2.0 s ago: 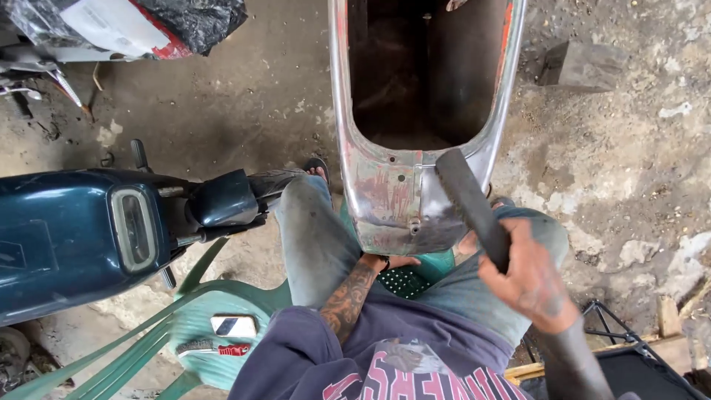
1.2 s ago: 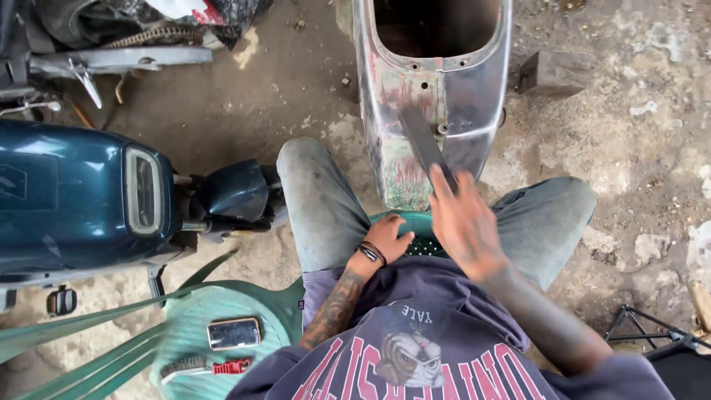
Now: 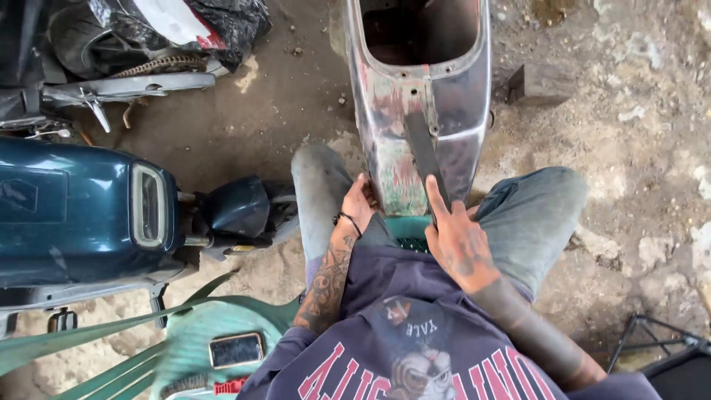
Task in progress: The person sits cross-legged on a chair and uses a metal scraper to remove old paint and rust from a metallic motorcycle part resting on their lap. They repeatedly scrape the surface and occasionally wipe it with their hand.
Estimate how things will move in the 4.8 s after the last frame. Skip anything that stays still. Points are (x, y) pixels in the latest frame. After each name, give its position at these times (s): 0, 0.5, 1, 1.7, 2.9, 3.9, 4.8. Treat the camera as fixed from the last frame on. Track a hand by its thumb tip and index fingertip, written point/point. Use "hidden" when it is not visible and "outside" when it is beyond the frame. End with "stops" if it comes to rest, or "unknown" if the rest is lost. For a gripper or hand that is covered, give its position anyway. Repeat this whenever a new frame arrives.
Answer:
black-handled wire brush: (427, 164) (412, 132) (409, 108) (423, 157) (407, 125) (409, 150) (400, 125)
right hand: (411, 172)/(419, 120) (418, 192)/(417, 145) (409, 174)/(414, 128) (425, 209)/(426, 161) (416, 183)/(415, 137) (420, 203)/(417, 157) (405, 175)/(411, 133)

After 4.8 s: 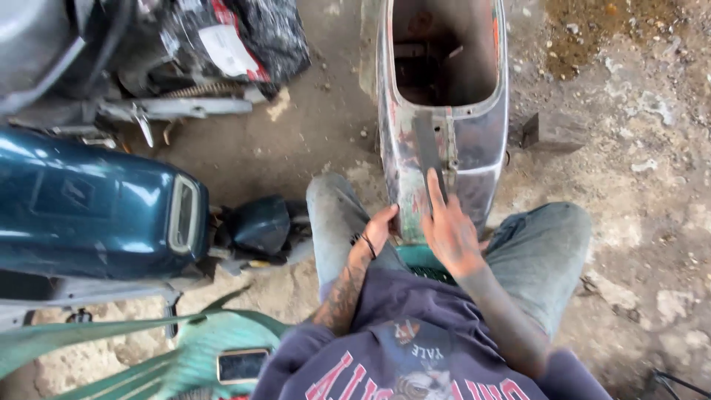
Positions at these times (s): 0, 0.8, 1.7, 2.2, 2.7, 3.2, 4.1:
black-handled wire brush: (429, 158) (433, 155) (448, 190) (447, 212) (442, 200) (428, 173) (429, 170)
right hand: (431, 203)/(438, 165) (436, 214)/(438, 169) (463, 243)/(465, 196) (463, 261)/(455, 215) (453, 255)/(447, 205) (438, 229)/(435, 179) (438, 229)/(433, 175)

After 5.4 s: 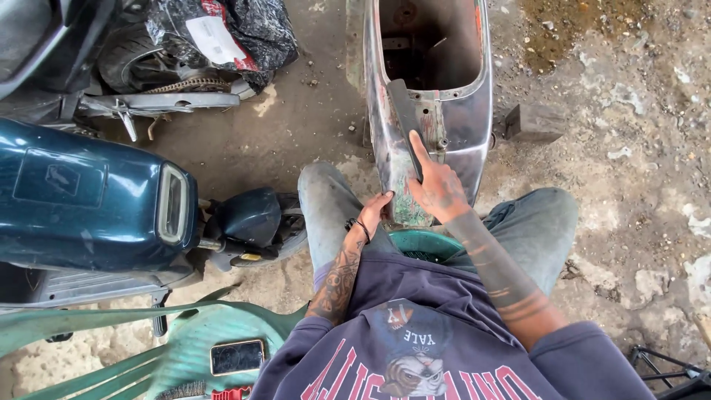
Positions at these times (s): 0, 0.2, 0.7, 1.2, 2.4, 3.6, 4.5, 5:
black-handled wire brush: (409, 127) (420, 173) (404, 149) (472, 162) (461, 142) (474, 123) (503, 144) (479, 184)
right hand: (419, 188)/(415, 136) (434, 227)/(433, 177) (420, 204)/(411, 155) (488, 215)/(484, 162) (479, 190)/(472, 139) (486, 183)/(475, 137) (495, 204)/(499, 157) (480, 220)/(482, 181)

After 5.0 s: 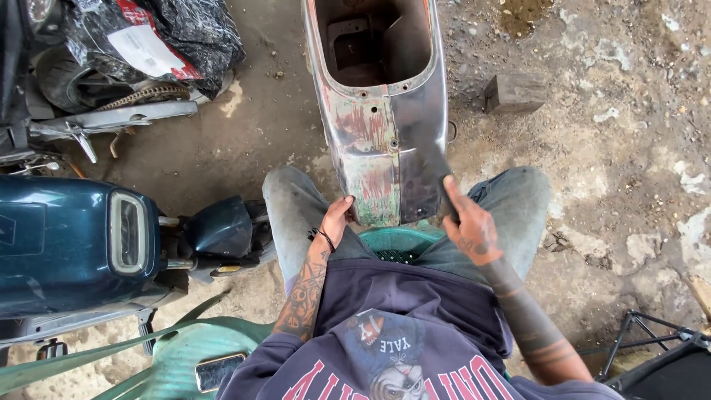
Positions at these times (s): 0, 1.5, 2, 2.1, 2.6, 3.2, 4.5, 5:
black-handled wire brush: (442, 180) (407, 203) (396, 199) (399, 178) (423, 179) (420, 203) (418, 211) (426, 215)
left hand: (353, 198)/(354, 205) (345, 186)/(357, 196) (323, 184)/(357, 187) (322, 184)/(355, 188) (320, 184)/(357, 186) (328, 183)/(359, 186) (339, 185)/(357, 189) (337, 184)/(355, 188)
right hand: (447, 217)/(444, 177) (446, 220)/(420, 206) (432, 218)/(407, 199) (428, 214)/(405, 191) (455, 208)/(430, 185) (453, 224)/(437, 197) (460, 209)/(435, 197) (468, 205)/(443, 204)

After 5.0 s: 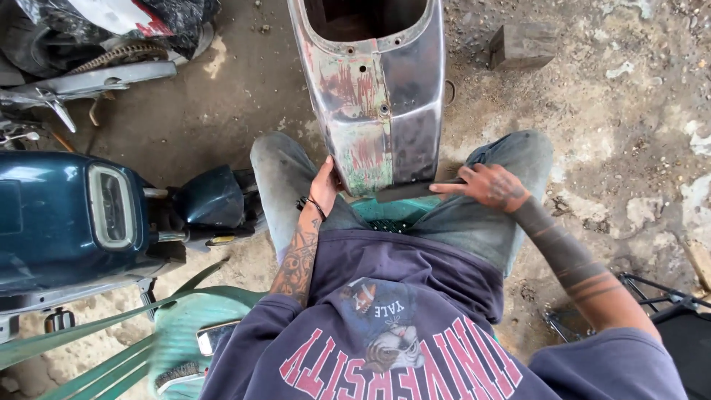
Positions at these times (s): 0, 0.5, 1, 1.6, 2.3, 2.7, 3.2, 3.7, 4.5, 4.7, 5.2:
black-handled wire brush: (422, 189) (439, 189) (453, 169) (450, 155) (460, 123) (454, 122) (457, 112) (467, 101) (458, 155) (454, 150) (457, 97)
left hand: (329, 158)/(349, 161) (328, 157)/(349, 160) (329, 157)/(350, 161) (327, 154)/(348, 157) (329, 154)/(349, 155) (328, 156)/(348, 157) (326, 156)/(347, 157) (326, 157)/(345, 157) (320, 162)/(336, 149) stops
right hand: (467, 178)/(440, 177) (486, 168)/(453, 177) (492, 163)/(464, 168) (480, 164)/(461, 158) (464, 165)/(469, 130) (447, 175)/(461, 130) (449, 173)/(463, 118) (457, 159)/(468, 110) (451, 204)/(461, 157) (443, 202)/(458, 154) (441, 159)/(448, 113)

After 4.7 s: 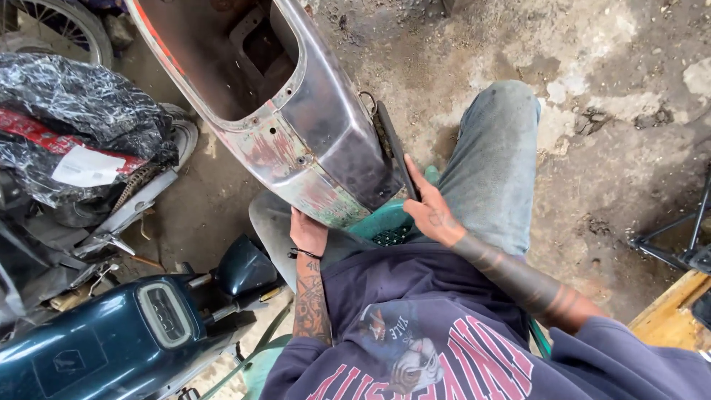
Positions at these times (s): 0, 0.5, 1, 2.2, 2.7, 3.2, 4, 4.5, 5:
black-handled wire brush: (398, 152) (366, 109) (355, 75) (315, 124) (303, 139) (302, 123) (330, 140) (325, 130) (365, 122)
left hand: (297, 211)/(310, 191) (289, 207)/(308, 188) (291, 205)/(309, 187) (313, 193)/(332, 185) (311, 196)/(330, 186) (313, 195)/(332, 187) (316, 194)/(335, 185) (317, 193)/(336, 188) (311, 202)/(332, 186)
right hand: (410, 207)/(404, 154) (379, 174)/(369, 125) (361, 102)/(365, 77) (347, 159)/(332, 120) (342, 166)/(317, 122) (345, 151)/(318, 109) (371, 153)/(338, 123) (370, 140)/(334, 115) (402, 157)/(382, 111)

